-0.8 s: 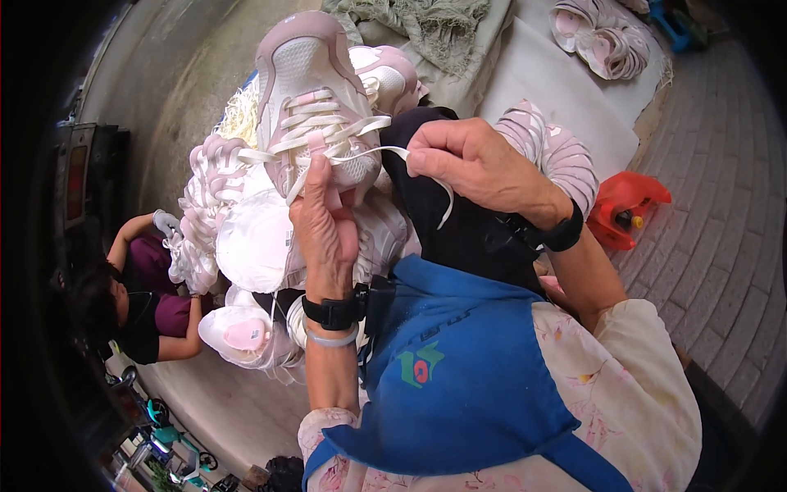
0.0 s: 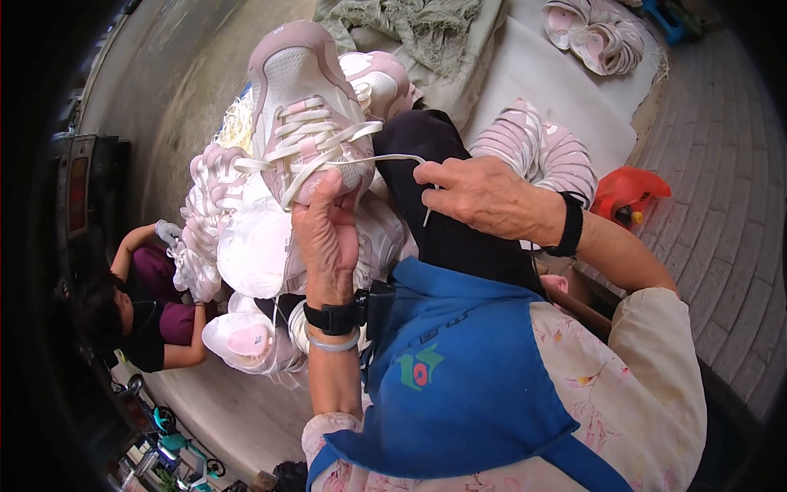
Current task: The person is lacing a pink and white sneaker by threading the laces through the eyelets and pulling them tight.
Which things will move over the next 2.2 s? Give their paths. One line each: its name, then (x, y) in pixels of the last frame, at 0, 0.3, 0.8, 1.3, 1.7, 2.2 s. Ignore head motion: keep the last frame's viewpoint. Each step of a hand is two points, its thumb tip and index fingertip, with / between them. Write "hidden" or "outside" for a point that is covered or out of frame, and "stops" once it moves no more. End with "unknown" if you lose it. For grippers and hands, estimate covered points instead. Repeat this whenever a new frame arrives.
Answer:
right hand: (445, 207)/(439, 200) (423, 172)/(423, 162) (388, 153)/(388, 143) (378, 145)/(379, 137) (378, 148)/(381, 143) (375, 154)/(375, 146)

